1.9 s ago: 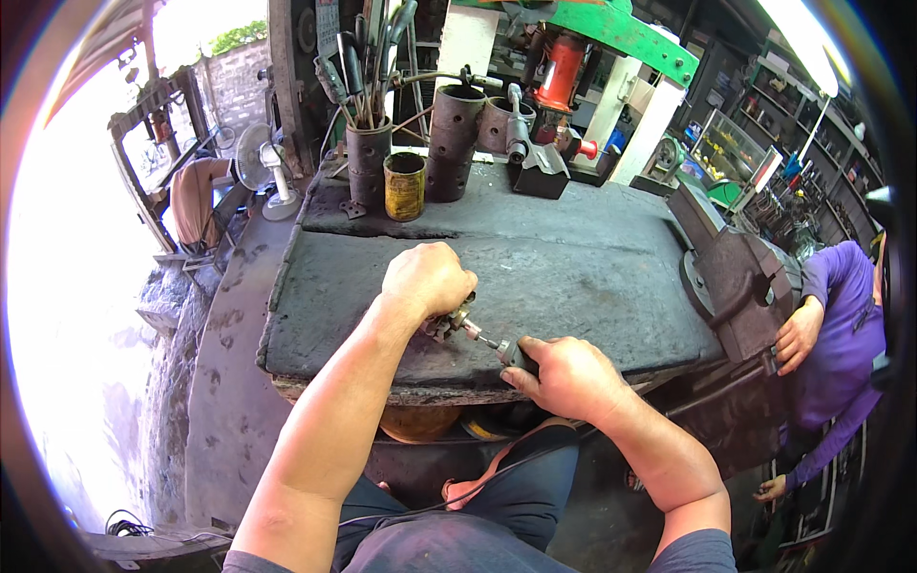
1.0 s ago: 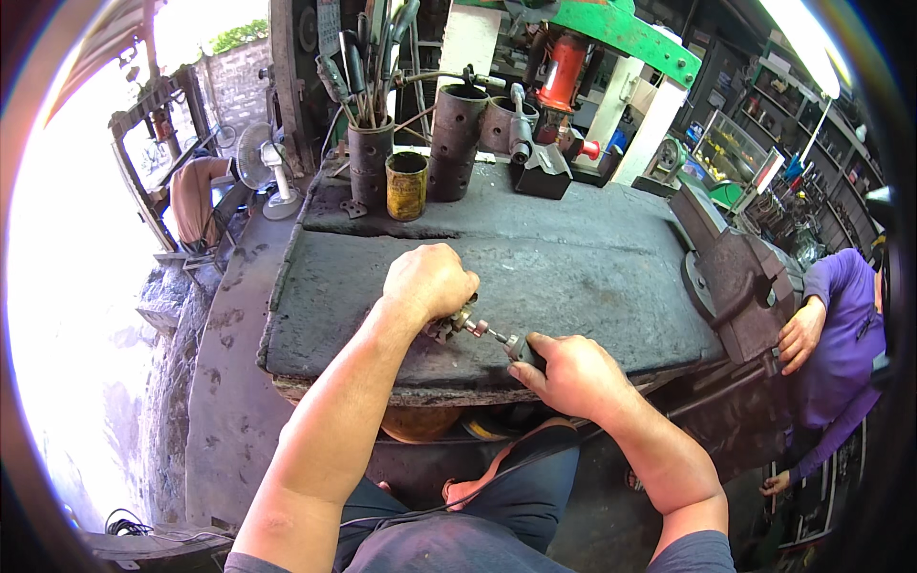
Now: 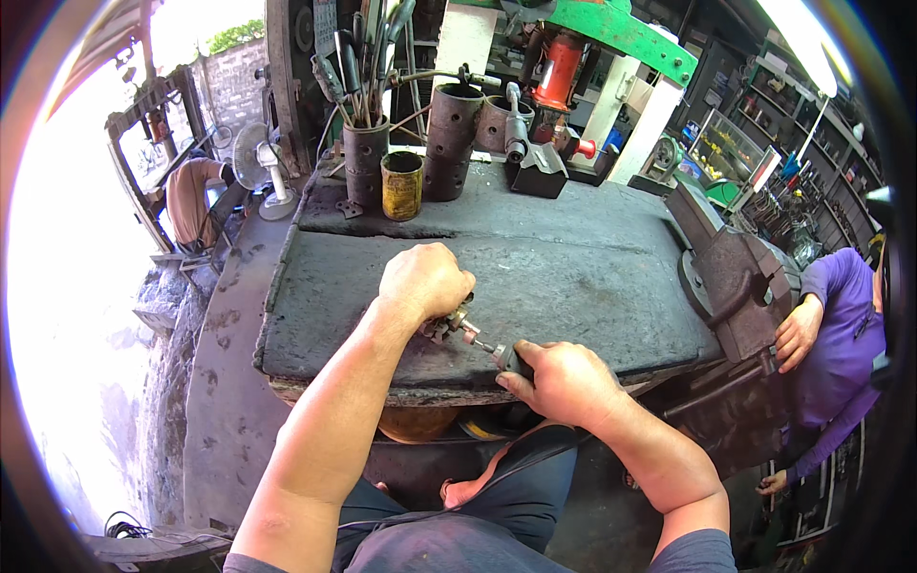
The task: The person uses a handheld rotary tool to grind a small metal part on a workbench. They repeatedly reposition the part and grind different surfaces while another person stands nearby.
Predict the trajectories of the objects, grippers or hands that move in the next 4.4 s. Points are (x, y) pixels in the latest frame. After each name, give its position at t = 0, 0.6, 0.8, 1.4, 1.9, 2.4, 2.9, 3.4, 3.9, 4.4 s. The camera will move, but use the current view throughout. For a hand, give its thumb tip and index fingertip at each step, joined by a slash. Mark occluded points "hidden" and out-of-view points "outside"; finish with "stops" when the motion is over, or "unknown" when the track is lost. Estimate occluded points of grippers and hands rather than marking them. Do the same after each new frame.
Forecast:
black and red corded rotary tool: (516, 361) (515, 356) (514, 357) (515, 357) (519, 350) (513, 354) (532, 335) (515, 361) (516, 359) (519, 350)
right hand: (503, 375)/(528, 359) (503, 377)/(528, 359) (502, 375)/(527, 356) (503, 379)/(526, 359) (505, 369)/(529, 351) (500, 370)/(525, 350) (518, 353)/(542, 341) (504, 375)/(529, 357) (504, 372)/(527, 351) (504, 370)/(528, 349)

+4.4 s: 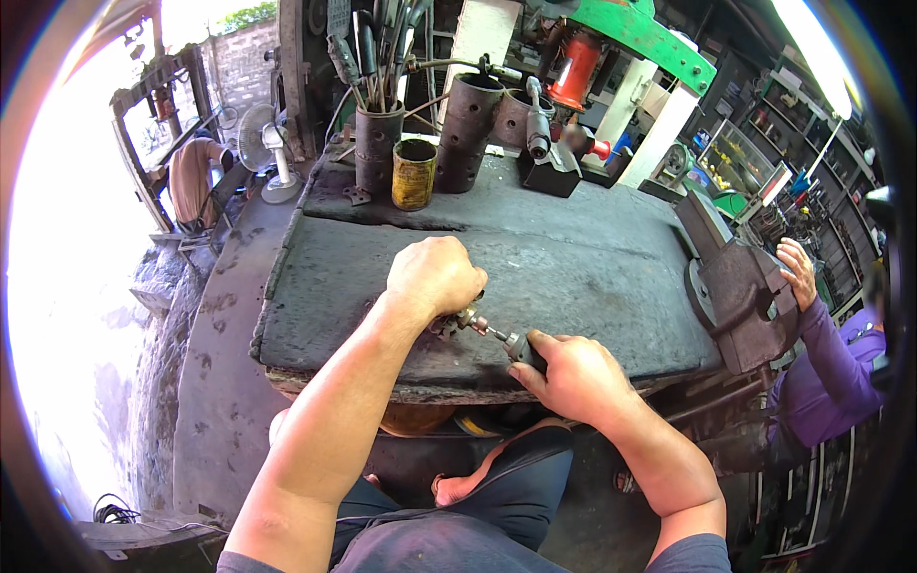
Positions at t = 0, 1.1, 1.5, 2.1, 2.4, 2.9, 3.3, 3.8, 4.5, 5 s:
black and red corded rotary tool: (526, 351) (523, 361) (526, 355) (528, 353) (527, 354) (525, 356) (563, 371) (574, 365) (576, 364) (549, 397)
small metal part with protruding tube: (454, 321) (454, 321) (453, 320) (452, 321) (451, 320) (451, 321) (450, 329) (451, 328) (448, 281) (440, 324)
left hand: (469, 276)/(452, 278) (470, 274)/(453, 278) (470, 274)/(453, 279) (467, 276)/(453, 278) (465, 277)/(453, 278) (465, 276)/(453, 279) (449, 288)/(444, 289) (439, 294)/(437, 289) (465, 268)/(444, 259) (460, 285)/(437, 291)
right hand: (510, 371)/(534, 350) (511, 376)/(537, 359) (511, 376)/(537, 359) (511, 375)/(536, 357) (510, 374)/(534, 358) (511, 374)/(535, 358) (544, 326)/(536, 340) (579, 315)/(548, 330) (585, 312)/(551, 323) (530, 366)/(529, 383)

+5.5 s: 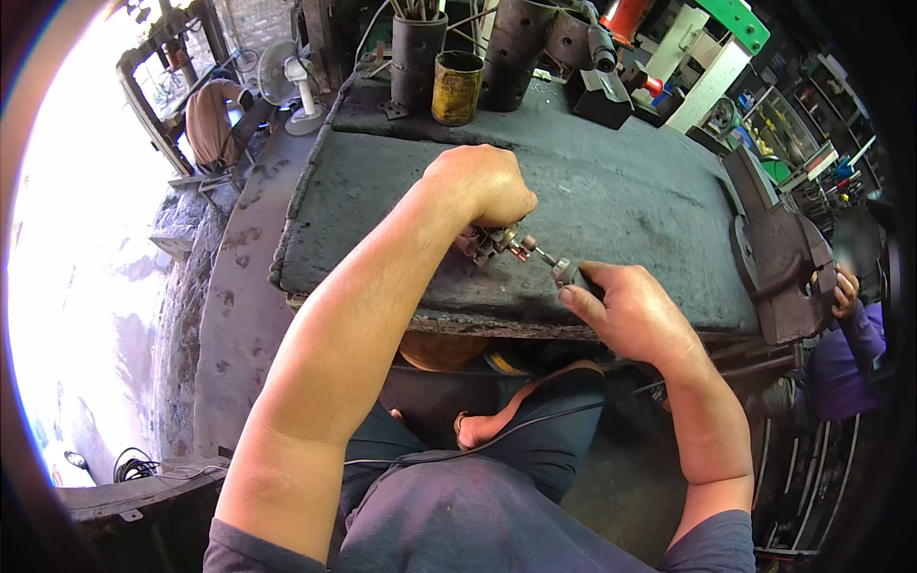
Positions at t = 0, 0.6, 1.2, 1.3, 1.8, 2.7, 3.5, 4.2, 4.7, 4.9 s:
black and red corded rotary tool: (576, 279) (564, 282) (572, 274) (565, 286) stops
right hand: (563, 294)/(581, 291) (554, 300)/(580, 294) (555, 296)/(582, 290) (553, 298)/(582, 292) (557, 304)/(587, 297) (552, 311)/(583, 302) (555, 310)/(585, 299) stops

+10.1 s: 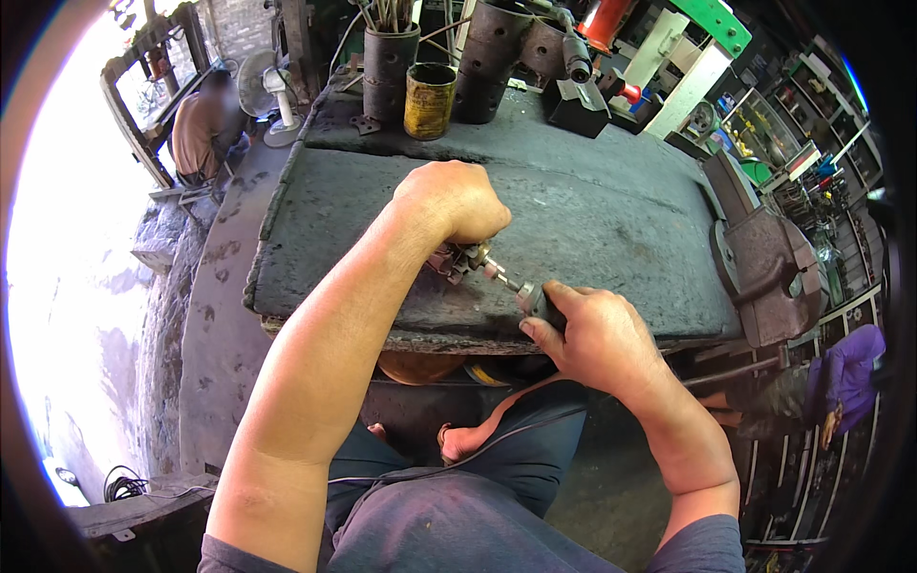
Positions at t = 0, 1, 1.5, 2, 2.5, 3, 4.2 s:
black and red corded rotary tool: (542, 304) (541, 296) (544, 294) (542, 301) (551, 300) (575, 279) (593, 323)
right hand: (533, 326)/(558, 304) (531, 312)/(559, 295) (533, 312)/(562, 300) (533, 314)/(560, 302) (538, 321)/(563, 308) (561, 293)/(580, 293) (600, 259)/(567, 275)

